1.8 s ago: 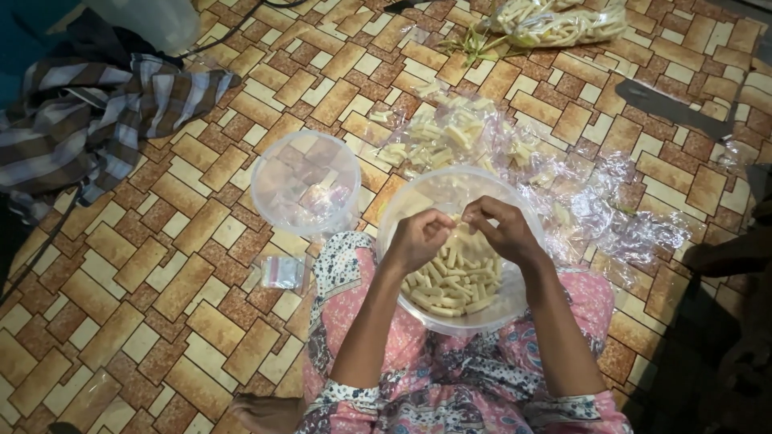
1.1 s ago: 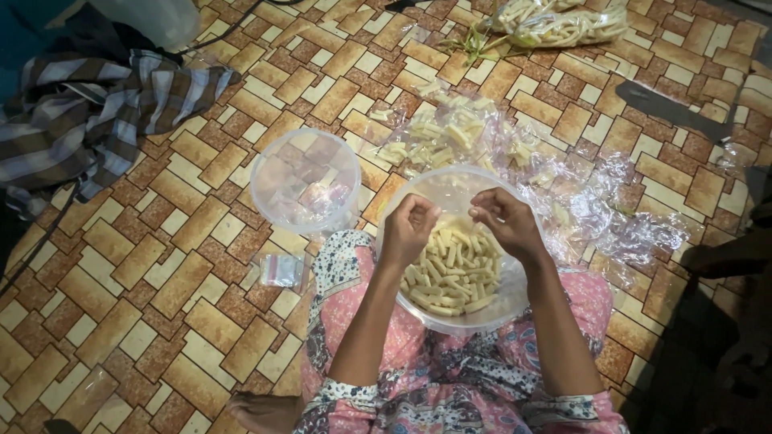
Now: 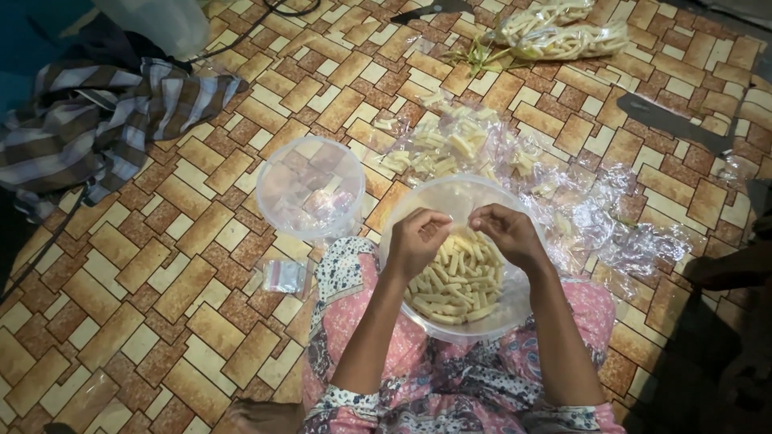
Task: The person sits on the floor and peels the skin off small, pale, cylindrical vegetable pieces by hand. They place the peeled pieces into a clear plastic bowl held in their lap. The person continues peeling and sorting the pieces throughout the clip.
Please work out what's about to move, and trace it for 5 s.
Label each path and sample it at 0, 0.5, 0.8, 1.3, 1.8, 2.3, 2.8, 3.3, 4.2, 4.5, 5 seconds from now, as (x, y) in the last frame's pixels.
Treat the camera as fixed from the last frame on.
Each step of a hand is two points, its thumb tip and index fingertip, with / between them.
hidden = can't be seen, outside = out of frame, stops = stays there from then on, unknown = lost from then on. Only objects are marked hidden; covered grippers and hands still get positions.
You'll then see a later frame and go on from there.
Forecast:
left hand: (453, 227)/(450, 221) (466, 243)/(461, 232) (462, 238)/(460, 236) (462, 240)/(458, 237) (452, 237)/(452, 235) (451, 238)/(440, 240) (433, 227)/(435, 207) (439, 214)/(432, 224) (436, 217)/(427, 208) (441, 221)/(430, 209) (430, 213)/(419, 202)
right hand: (470, 222)/(468, 215) (460, 246)/(461, 236) (460, 250)/(459, 240) (457, 250)/(455, 241) (463, 239)/(464, 230) (467, 234)/(455, 232) (471, 224)/(463, 223) (472, 248)/(474, 232) (480, 239)/(485, 223) stops

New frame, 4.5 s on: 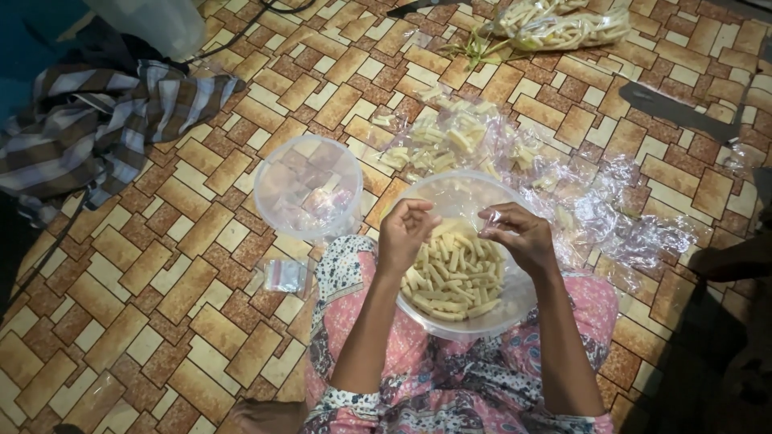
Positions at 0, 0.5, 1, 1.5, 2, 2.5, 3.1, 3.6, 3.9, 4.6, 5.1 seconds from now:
left hand: (440, 219)/(428, 206) (428, 211)/(417, 200) (441, 222)/(433, 191) (447, 222)/(447, 202) (457, 239)/(456, 224) (454, 229)/(451, 227) (460, 236)/(457, 228) (445, 222)/(445, 212) (438, 216)/(442, 209) (456, 237)/(454, 231) (453, 230)/(450, 228)
right hand: (479, 233)/(484, 217) (477, 236)/(481, 220) (474, 241)/(474, 223) (478, 240)/(469, 236) (479, 243)/(468, 241) (475, 246)/(459, 240) (480, 242)/(469, 241) (474, 248)/(455, 242) (483, 245)/(467, 243) stops

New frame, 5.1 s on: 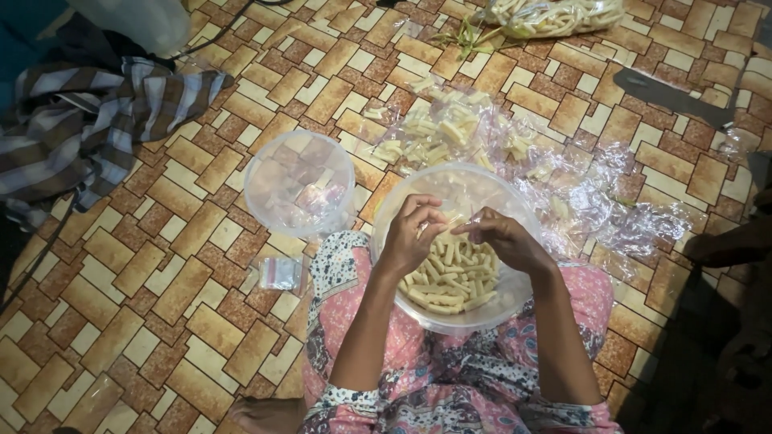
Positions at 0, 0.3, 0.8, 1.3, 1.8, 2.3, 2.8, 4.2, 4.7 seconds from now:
small clear plastic bag: (457, 222) (458, 222) (455, 223) (444, 209) (433, 219) (438, 216) (439, 212) (454, 212) (445, 212)
left hand: (446, 223)/(443, 221) (454, 235)/(449, 216) (447, 227)/(444, 220) (424, 203)/(421, 203) (429, 210)/(423, 209) (430, 210)/(423, 211) (424, 208)/(420, 207) (442, 220)/(436, 210) (443, 220)/(410, 179)
right hand: (476, 236)/(459, 232) (476, 236)/(462, 232) (473, 237)/(463, 238) (474, 209)/(469, 199) (421, 271)/(428, 258) (425, 270)/(423, 255) (443, 241)/(438, 232) (476, 210)/(480, 193) (472, 215)/(474, 201)

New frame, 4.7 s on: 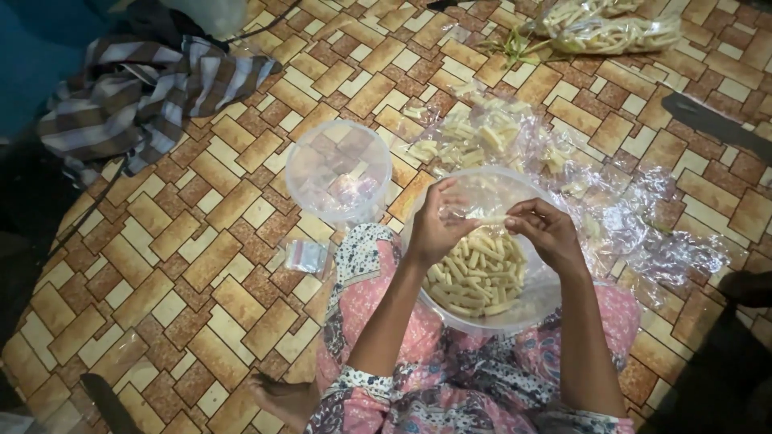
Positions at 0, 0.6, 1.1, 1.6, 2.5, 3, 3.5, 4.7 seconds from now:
small clear plastic bag: (480, 215) (491, 227) (485, 226) (491, 221) (492, 221) (489, 218) (484, 218) (460, 209)
pale yellow stick piece: (489, 221) (493, 228) (484, 227) (486, 222) (476, 225) (474, 222) (471, 223) (457, 207)
left hand: (478, 222)/(449, 178) (486, 240)/(480, 207) (476, 227)/(478, 208) (484, 235)/(482, 211) (483, 230)/(481, 207) (482, 227)/(481, 197) (488, 230)/(485, 200) (459, 199)/(459, 197)
right hand: (506, 221)/(510, 208) (498, 240)/(502, 216) (497, 242)/(497, 214) (504, 230)/(508, 210) (510, 221)/(516, 198) (508, 220)/(513, 195) (503, 228)/(514, 186) (463, 248)/(468, 240)

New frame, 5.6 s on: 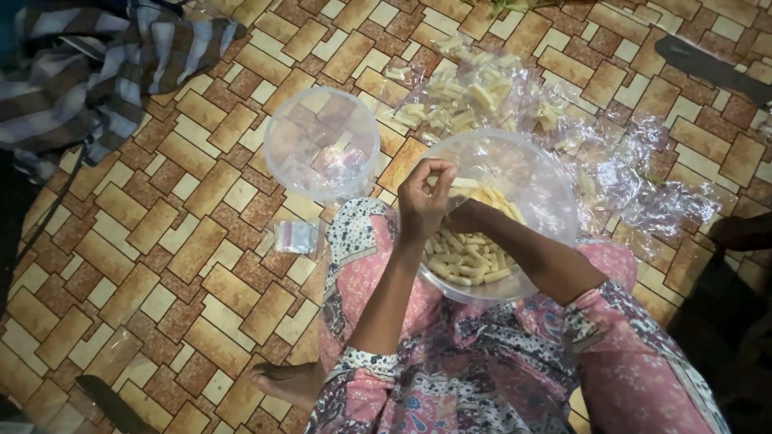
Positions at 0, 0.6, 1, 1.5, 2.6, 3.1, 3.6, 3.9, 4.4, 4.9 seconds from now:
small clear plastic bag: (461, 183) (461, 181) (466, 190) (470, 190) (465, 190) (468, 191) (472, 189) (474, 191) (482, 191) (482, 196)
pale yellow stick piece: hidden (512, 162) (514, 168) (506, 177) (505, 179) (506, 182) (504, 184) (502, 186) (493, 190) (483, 191)
left hand: (456, 169)/(455, 169) (451, 170)/(452, 167) (456, 176)/(458, 173) (461, 178)/(462, 174) (457, 174)/(457, 184) (465, 176)/(460, 175) (478, 188)/(468, 182) (477, 189)/(468, 181) (482, 202)/(476, 187) (482, 197)/(477, 187)
right hand: (437, 227)/(441, 219) (522, 177)/(521, 155) (527, 178)/(526, 163) (517, 186)/(516, 168) (518, 184)/(514, 170) (518, 186)/(515, 172) (518, 189)/(513, 173) (516, 191)/(512, 175) (505, 200)/(502, 179) (490, 215)/(489, 196)

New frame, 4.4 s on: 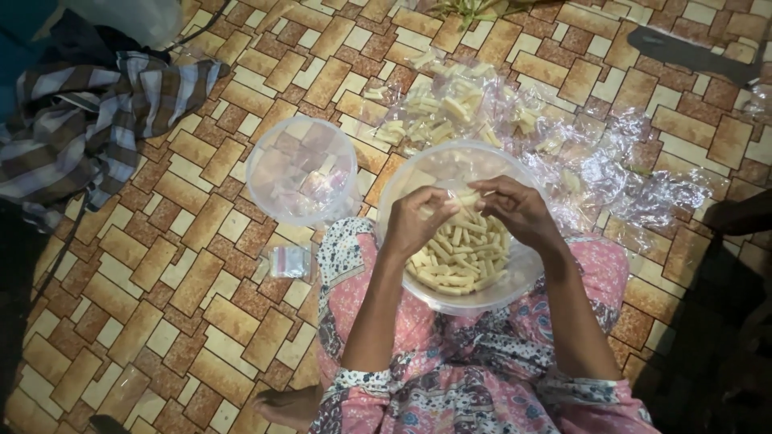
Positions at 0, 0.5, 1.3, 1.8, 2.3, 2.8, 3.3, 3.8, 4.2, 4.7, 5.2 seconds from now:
small clear plastic bag: (456, 201) (456, 206) (460, 211) (460, 210) (458, 215) (458, 213) (457, 220) (456, 217) (458, 213) (462, 209) (468, 201)
pale yellow stick piece: (431, 209) (429, 208) (434, 216) (438, 214) (435, 213) hidden hidden hidden (445, 219) (451, 215) (462, 210)
left hand: (456, 212)/(449, 198) (456, 207)/(451, 198) (462, 220)/(457, 203) (457, 208)/(457, 203) (456, 212)/(454, 206) (458, 217)/(453, 212) (459, 223)/(455, 220) (455, 211)/(447, 211) (468, 237)/(464, 221) (464, 226)/(463, 210) (463, 217)/(461, 209)
right hand: (479, 208)/(474, 188) (466, 224)/(463, 206) (470, 210)/(469, 204) (478, 203)/(479, 202) (467, 215)/(469, 213) (466, 221)/(464, 206) (463, 226)/(461, 218) (465, 221)/(464, 217) (470, 211)/(471, 213) (478, 202)/(479, 204) (491, 192)/(489, 195)

